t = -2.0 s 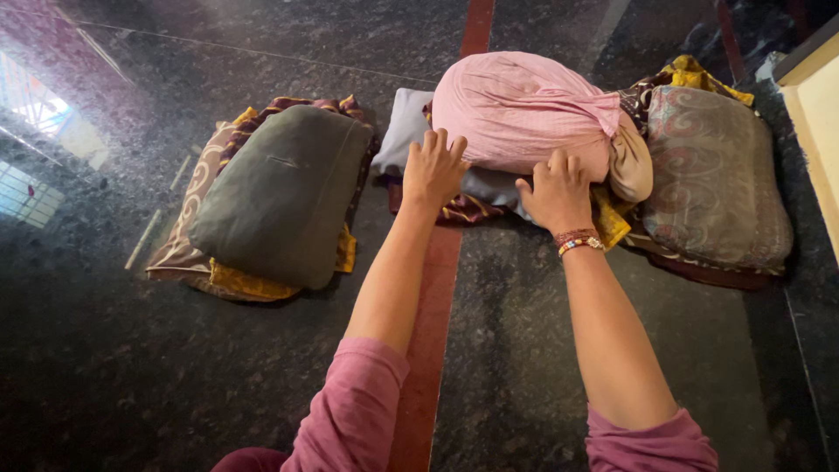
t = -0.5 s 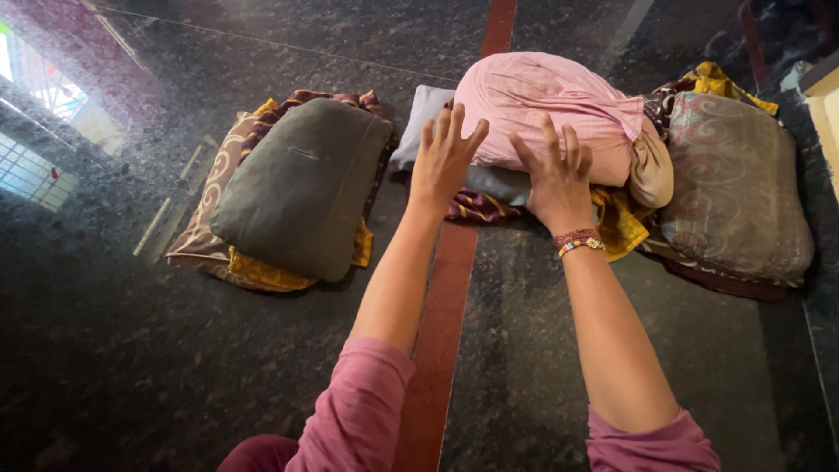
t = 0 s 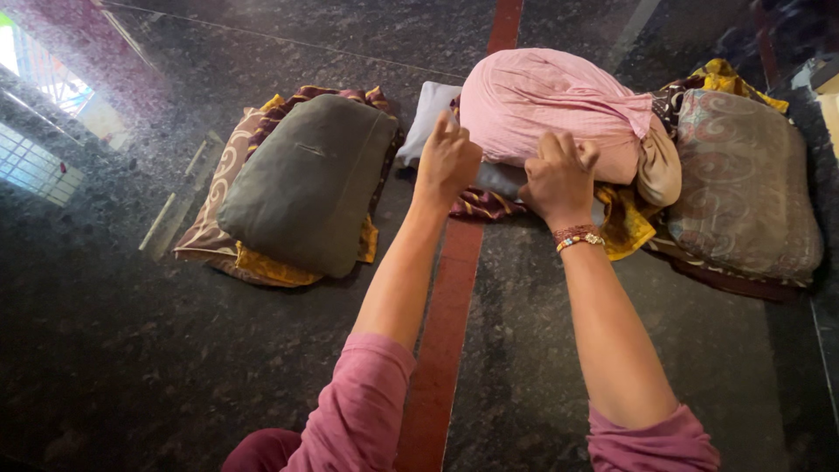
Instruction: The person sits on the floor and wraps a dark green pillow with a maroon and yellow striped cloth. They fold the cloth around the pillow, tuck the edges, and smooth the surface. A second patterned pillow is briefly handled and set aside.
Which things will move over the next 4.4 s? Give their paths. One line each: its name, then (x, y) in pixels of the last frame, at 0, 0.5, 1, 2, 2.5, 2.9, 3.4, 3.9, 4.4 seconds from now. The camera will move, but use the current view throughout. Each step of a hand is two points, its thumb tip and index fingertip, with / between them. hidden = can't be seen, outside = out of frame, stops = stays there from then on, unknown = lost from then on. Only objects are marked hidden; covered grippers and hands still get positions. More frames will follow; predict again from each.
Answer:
dark green pillow: (312, 184) (312, 184) (312, 184) (325, 182) (328, 181) (331, 180) (330, 183) (335, 182) (342, 187)
left hand: (472, 148)/(466, 156) (437, 165)/(435, 169) (304, 138)/(278, 125) (282, 180)/(230, 178) (282, 180)/(255, 180) (283, 177)/(271, 190) (283, 182)/(270, 188) (294, 178)/(269, 188) (303, 186)/(278, 205)
right hand: (538, 172)/(536, 177) (504, 198)/(511, 196) (412, 213)/(433, 189) (372, 185)/(384, 207) (368, 184)/(397, 197) (369, 187)/(385, 203) (369, 191)/(389, 210) (372, 189)/(383, 215) (379, 194)/(395, 230)

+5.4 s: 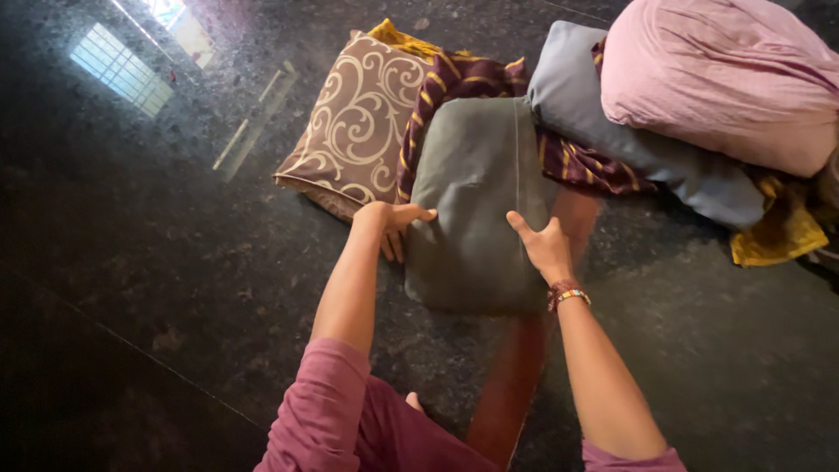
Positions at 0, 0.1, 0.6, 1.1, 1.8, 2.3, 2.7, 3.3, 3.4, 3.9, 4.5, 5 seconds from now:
dark green pillow: (477, 205) (480, 212) (519, 263) (570, 290) (574, 283) (596, 295) (600, 292) (598, 294) (597, 294) (575, 285) (577, 287) (579, 273)
maroon and yellow striped pillow cover: (448, 81) (451, 87) (481, 137) (521, 161) (518, 158) (673, 249) (700, 272) (730, 277) (723, 277) (700, 278) (701, 285) (683, 273)
left hand: (434, 216)/(398, 235) (438, 225)/(402, 248) (489, 228)/(455, 229) (533, 253)/(489, 251) (554, 235)/(543, 208) (586, 234)/(582, 196) (616, 229)/(596, 190) (625, 237)/(609, 198) (623, 239)/(612, 201) (658, 343)/(656, 319) (650, 356)/(626, 337) (650, 327)/(627, 316)
right hand: (511, 218)/(543, 227) (513, 224)/(556, 227) (555, 279)/(597, 275) (608, 302)/(620, 296) (640, 276)/(612, 285) (647, 280)/(646, 284) (688, 278)/(686, 271) (759, 276)/(782, 289) (761, 280)/(780, 297) (686, 327)/(701, 296) (646, 364)/(648, 321) (673, 338)/(669, 332)

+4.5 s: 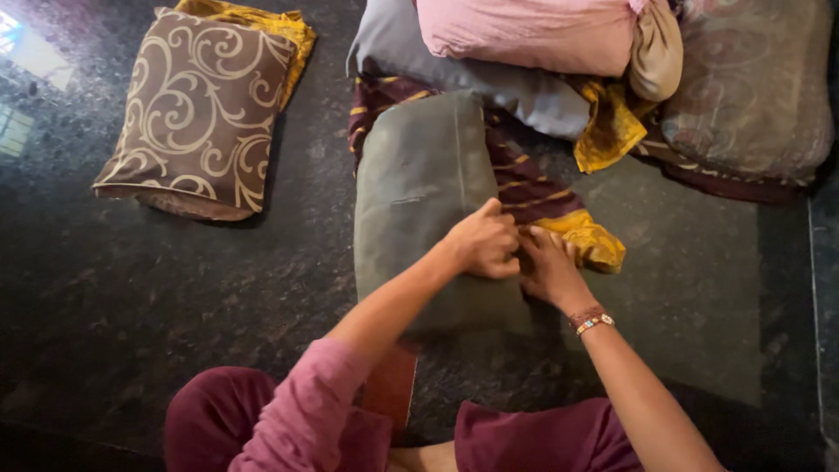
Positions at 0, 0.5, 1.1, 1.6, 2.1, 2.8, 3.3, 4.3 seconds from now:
dark green pillow: (433, 216) (419, 199) (408, 188) (404, 201) (357, 174) (273, 160) (276, 149) (226, 162)
maroon and yellow striped pillow cover: (530, 190) (520, 183) (507, 166) (507, 166) (507, 166) (462, 160) (488, 169) (460, 167)
left hand: (516, 266)/(496, 254) (504, 240)/(487, 235) (490, 236)/(481, 220) (346, 167)/(317, 174) (294, 144)/(317, 161) (215, 100)/(211, 121) (215, 112)/(191, 118) (449, 251)/(445, 186)
right hand: (521, 276)/(517, 236) (543, 246)/(538, 241) (500, 191)/(475, 190) (439, 225)/(442, 214) (395, 211)/(401, 190) (416, 234)/(434, 194) (514, 208)/(521, 214) (485, 236)/(490, 217)

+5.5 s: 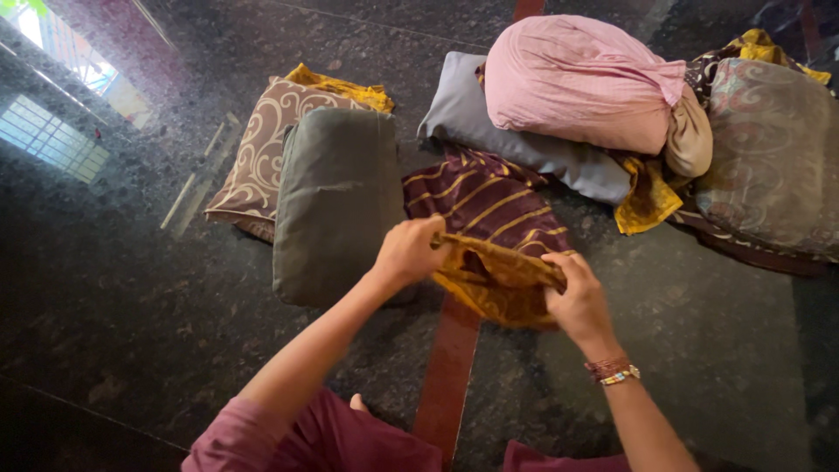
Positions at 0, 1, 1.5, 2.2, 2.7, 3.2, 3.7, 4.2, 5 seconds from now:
maroon and yellow striped pillow cover: (492, 229) (601, 117) (559, 210) (536, 253) (537, 260) (552, 270) stops
left hand: (449, 244)/(437, 236) (467, 4)/outside (445, 125)/(444, 116) (439, 259)/(447, 240) (436, 261)/(437, 253) (484, 276)/(490, 271) (486, 289)/(498, 262) (484, 275)/(489, 264) (493, 278)/(502, 253)
right hand: (550, 284)/(549, 256) (817, 43)/outside (684, 174)/(674, 155) (601, 310)/(593, 261) (596, 318)/(592, 301) (617, 311)/(616, 311) (610, 339)/(562, 330) (615, 323)/(596, 296) (606, 322)/(608, 279)

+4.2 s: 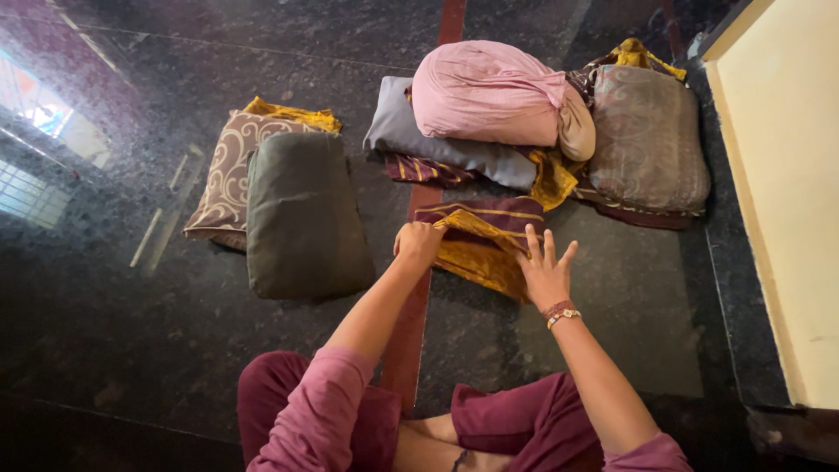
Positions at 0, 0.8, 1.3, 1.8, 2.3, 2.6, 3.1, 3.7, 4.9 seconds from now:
dark green pillow: (307, 215) (307, 215) (307, 215) (310, 215) (318, 217) (335, 253) (355, 252) (357, 255) (569, 271)
maroon and yellow striped pillow cover: (482, 240) (481, 235) (472, 234) (480, 239) (480, 236) (479, 236) (482, 228) (482, 228) (464, 228)
left hand: (430, 243)/(434, 235) (436, 243)/(442, 223) (358, 222)/(356, 216) (289, 252)/(254, 267) (300, 248)/(293, 237) (299, 278)/(301, 265) (313, 274)/(316, 283) (317, 263)/(314, 268) (422, 226)/(426, 205)
right hand: (537, 271)/(520, 251) (529, 270)/(528, 235) (494, 253)/(504, 226) (496, 257)/(512, 226) (502, 257)/(515, 225) (501, 261)/(514, 228) (414, 272)/(426, 264) (390, 235)/(391, 246) (606, 279)/(614, 268)

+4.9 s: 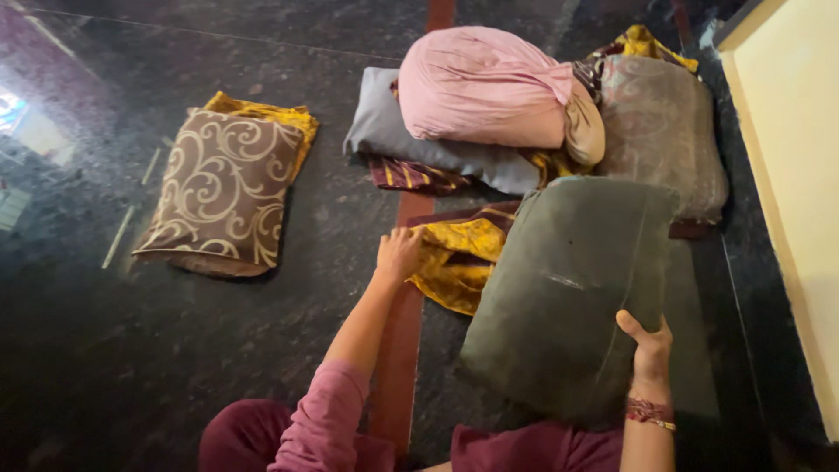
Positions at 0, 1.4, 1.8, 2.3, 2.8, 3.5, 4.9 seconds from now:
dark green pillow: (577, 299) (577, 263) (485, 326) (466, 323) (458, 320) (474, 291) (473, 322)
maroon and yellow striped pillow cover: (461, 252) (468, 228) (494, 182) (519, 202) (521, 206) (518, 200) (486, 224)
left hand: (415, 246)/(419, 223) (462, 167)/(449, 179) (479, 169)/(474, 165) (486, 183)/(478, 180) (491, 196)/(484, 192) (457, 182)/(455, 182) (519, 257)/(515, 237)
right hand: (619, 313)/(627, 298) (638, 245)/(625, 239) (554, 292)/(534, 285) (525, 283)/(499, 282) (514, 276)/(488, 274) (551, 274)/(531, 268) (520, 274)/(535, 264)

